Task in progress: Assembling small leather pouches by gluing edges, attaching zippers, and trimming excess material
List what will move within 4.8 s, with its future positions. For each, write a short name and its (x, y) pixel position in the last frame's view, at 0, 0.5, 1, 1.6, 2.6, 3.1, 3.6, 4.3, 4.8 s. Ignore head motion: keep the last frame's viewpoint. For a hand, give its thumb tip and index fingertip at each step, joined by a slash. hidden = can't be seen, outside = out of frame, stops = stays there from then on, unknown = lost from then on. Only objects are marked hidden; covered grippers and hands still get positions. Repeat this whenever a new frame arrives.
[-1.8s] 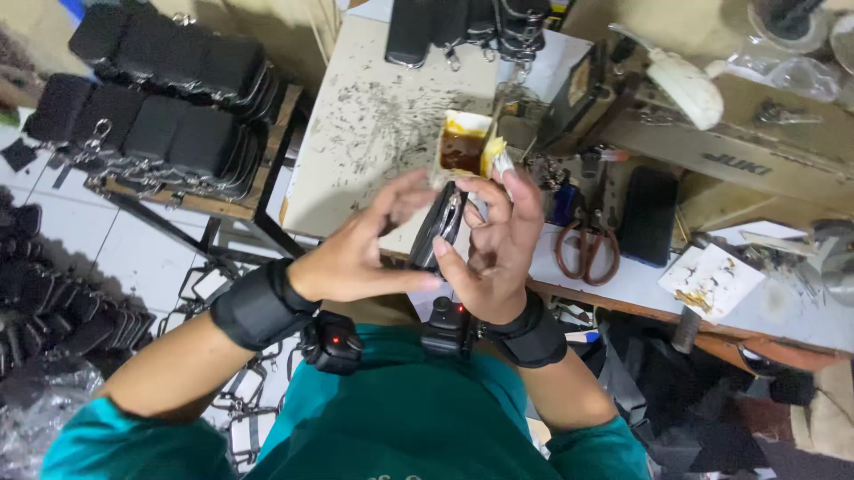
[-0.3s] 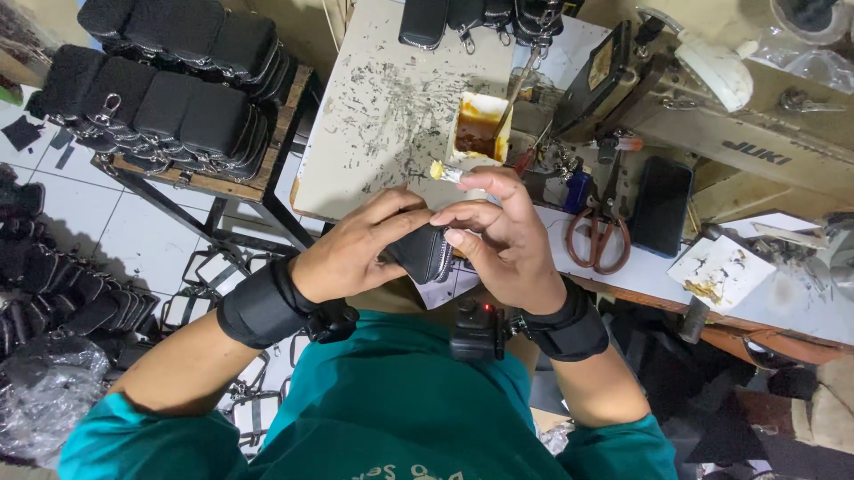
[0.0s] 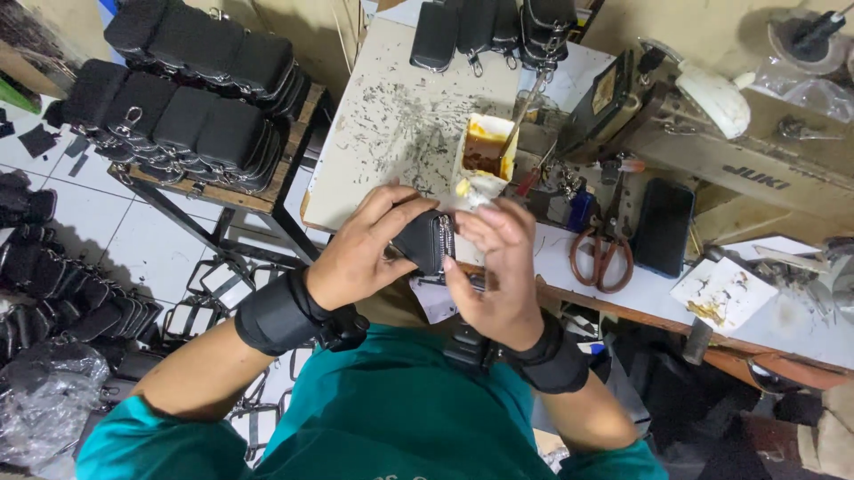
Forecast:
black zippered pouch with white lining: (426, 240) (436, 235) (448, 236) (447, 235) (438, 244) (431, 233) (422, 236) (456, 225) (461, 215)
small white glue brush: (474, 196) (485, 193) (514, 157) (499, 176) (493, 170) (507, 183) (521, 181) (554, 167) (561, 164)
left hand: (424, 258)/(433, 202) (455, 271)/(436, 197) (426, 222)/(442, 207) (423, 222)/(434, 203) (414, 207)/(411, 215) (392, 187)/(390, 215) (387, 186)/(386, 211) (400, 239)/(392, 244) (381, 226)/(394, 230)
right hand: (451, 264)/(479, 211) (457, 252)/(490, 211) (501, 208)/(531, 168) (475, 220)/(490, 190) (483, 214)/(503, 183) (483, 217)/(509, 193) (471, 238)/(527, 183) (530, 197)/(566, 168) (544, 189)/(577, 163)

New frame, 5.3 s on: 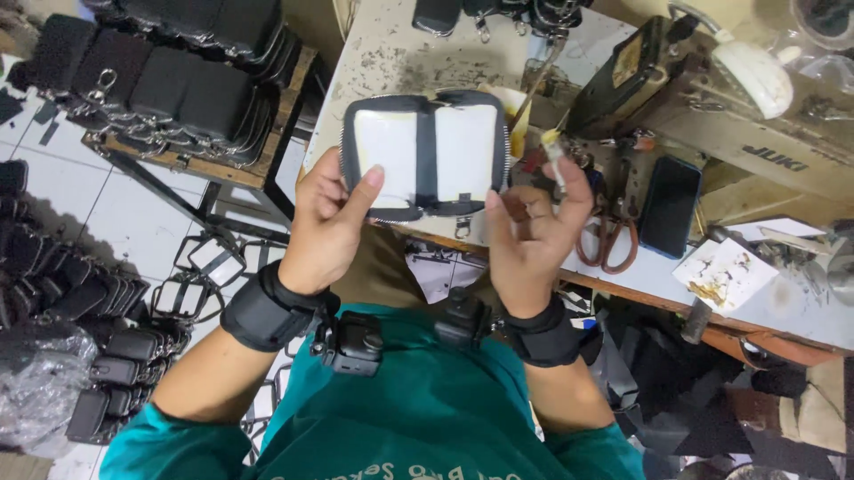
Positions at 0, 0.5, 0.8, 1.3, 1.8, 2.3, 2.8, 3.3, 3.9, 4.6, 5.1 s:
black zippered pouch with white lining: (426, 156) (418, 160) (417, 162) (428, 164) (435, 173) (464, 168) (428, 216) (426, 197) (383, 168) (380, 173) (379, 175)
small white glue brush: (555, 159) (539, 153) (518, 154) (558, 151) (541, 149) (566, 148) (529, 145) (525, 141) (532, 128) (441, 193) (480, 167)
left hand: (378, 171)/(382, 148) (376, 182)/(375, 165) (374, 181)/(378, 160) (380, 182)/(373, 151) (421, 225)/(423, 222) (316, 170)/(342, 189) (401, 208)/(420, 178) (405, 200)/(412, 180) (369, 185)/(364, 180) (359, 181)/(353, 177) (349, 186)/(348, 178)
right hand: (491, 197)/(566, 164) (504, 189)/(549, 155) (506, 195)/(531, 152) (504, 192)/(572, 160) (504, 182)/(553, 153) (531, 179)/(581, 156) (473, 190)/(535, 146) (480, 195)/(539, 142) (541, 128)/(537, 119) (435, 196)/(433, 185) (499, 168)/(492, 161)

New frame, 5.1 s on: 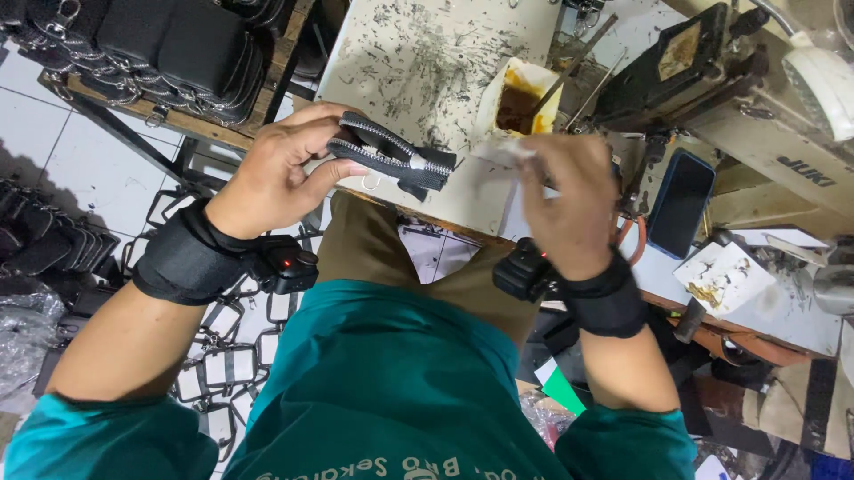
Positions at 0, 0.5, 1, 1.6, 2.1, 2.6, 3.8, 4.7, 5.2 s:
black zippered pouch with white lining: (390, 153) (392, 142) (394, 142) (399, 150) (401, 152) (404, 152) (402, 154) (354, 135) (375, 144)
small white glue brush: (504, 153) (524, 96) (538, 101) (443, 179) (448, 186) (428, 188) (427, 192) (522, 91) (466, 167)
left hand: (355, 164)/(355, 155) (369, 149)/(365, 142) (374, 155)/(385, 135) (378, 158)/(376, 154) (379, 161)/(364, 156) (381, 160)/(361, 154) (378, 160)/(376, 145) (305, 96)/(342, 113) (331, 91)/(383, 120)
right hand: (525, 156)/(520, 148) (524, 98)/(525, 85) (552, 87)/(545, 84) (453, 178)/(463, 182) (453, 177)/(445, 178) (444, 187)/(426, 176) (442, 190)/(427, 180) (527, 94)/(517, 85) (486, 160)/(478, 153)

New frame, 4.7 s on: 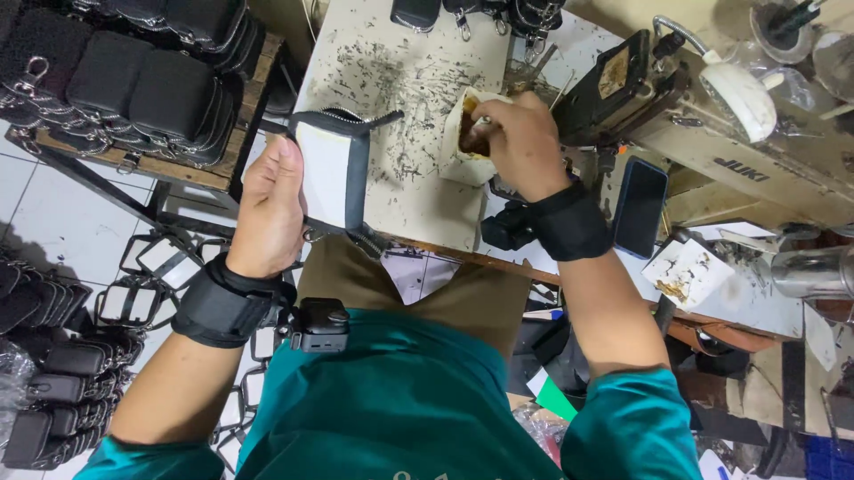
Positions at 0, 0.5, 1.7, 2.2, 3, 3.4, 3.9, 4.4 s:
black zippered pouch with white lining: (331, 171) (350, 178) (382, 202) (375, 204) (373, 193) (297, 157) (303, 154) (356, 157)
small white glue brush: (483, 121) (436, 193) (388, 235) (394, 247) (399, 244) (496, 131) (488, 119) (482, 145)
left hand: (282, 138)/(318, 151) (308, 133)/(356, 156) (350, 161)/(388, 192) (356, 164)/(388, 202) (339, 161)/(379, 187) (244, 141)/(259, 151) (254, 149)/(250, 142) (304, 158)/(307, 161)
right hand: (488, 124)/(478, 116) (454, 186)/(445, 180) (417, 232)/(388, 238) (434, 242)/(397, 246) (424, 237)/(398, 247) (510, 131)/(511, 120) (487, 120)/(483, 116) (502, 141)/(502, 124)

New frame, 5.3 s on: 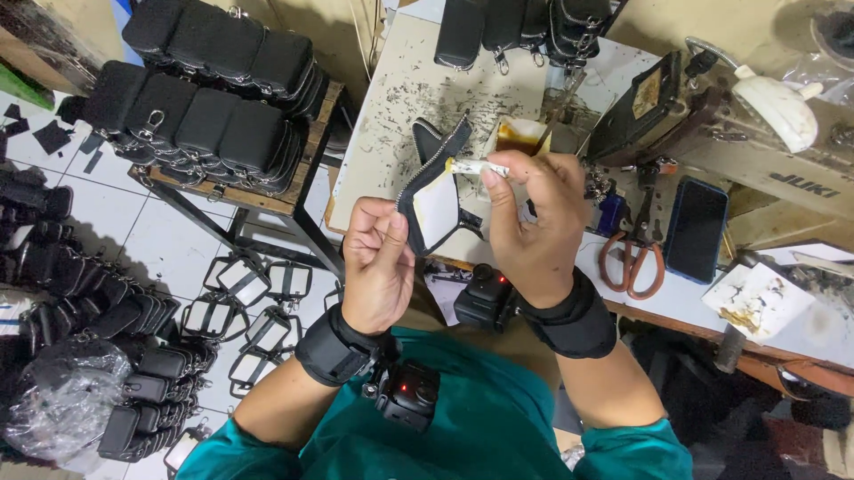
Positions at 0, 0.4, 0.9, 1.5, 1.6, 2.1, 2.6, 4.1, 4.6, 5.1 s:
black zippered pouch with white lining: (435, 200) (437, 206) (441, 216) (438, 212) (438, 213) (442, 224) (371, 187) (439, 209) (438, 199) (439, 199)
small white glue brush: (476, 168) (465, 178) (436, 193) (483, 175) (490, 178) (437, 201) (517, 154) (438, 180) (423, 228) (417, 254)
left hand: (397, 212)/(394, 215) (405, 211)/(401, 210) (413, 207)/(413, 207) (401, 207)/(401, 206) (398, 206)/(399, 203) (409, 209)/(409, 213) (328, 182)/(330, 180) (409, 187)/(412, 184) (403, 181)/(410, 179) (403, 173)/(410, 178)
right hand: (489, 167)/(494, 151) (477, 179)/(478, 164) (449, 197)/(443, 192) (502, 181)/(495, 171) (509, 184)/(499, 172) (457, 201)/(444, 202) (522, 152)/(515, 148) (453, 175)/(444, 170) (438, 226)/(434, 229) (439, 259)/(431, 264)

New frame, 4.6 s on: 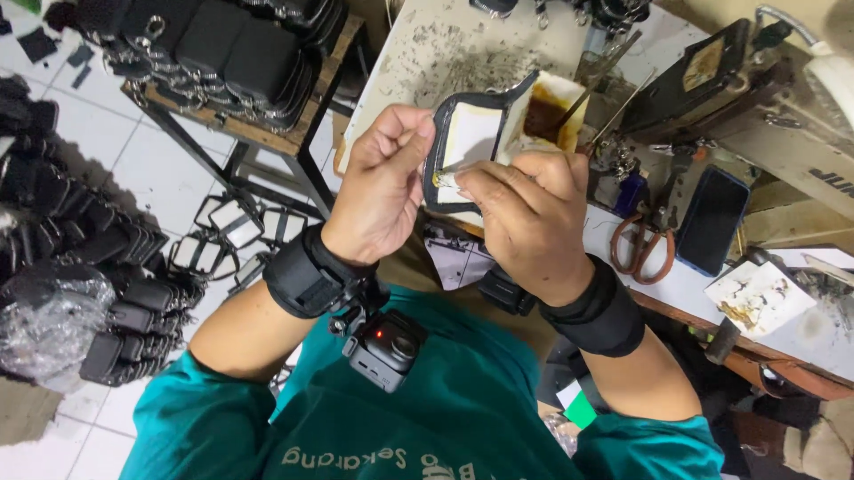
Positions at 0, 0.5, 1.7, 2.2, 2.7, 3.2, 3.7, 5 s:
black zippered pouch with white lining: (467, 149) (465, 151) (465, 183) (456, 188) (458, 187) (453, 195) (514, 126) (393, 118)
small white glue brush: (448, 179) (437, 207) (452, 203) (483, 192) (465, 233) (528, 220) (559, 145) (545, 107)
left hand: (431, 124)/(440, 122) (430, 118)/(437, 124) (442, 141)/(446, 152) (434, 141)/(440, 148) (447, 146)/(449, 154) (415, 131)/(429, 134) (418, 181)/(442, 141) (339, 139)/(340, 122)
right hand: (466, 178)/(460, 182) (462, 214)/(450, 219) (478, 221)/(447, 214) (505, 221)/(479, 208) (480, 242)/(453, 241) (543, 212)/(545, 200) (584, 149)/(581, 146) (545, 108)/(538, 102)

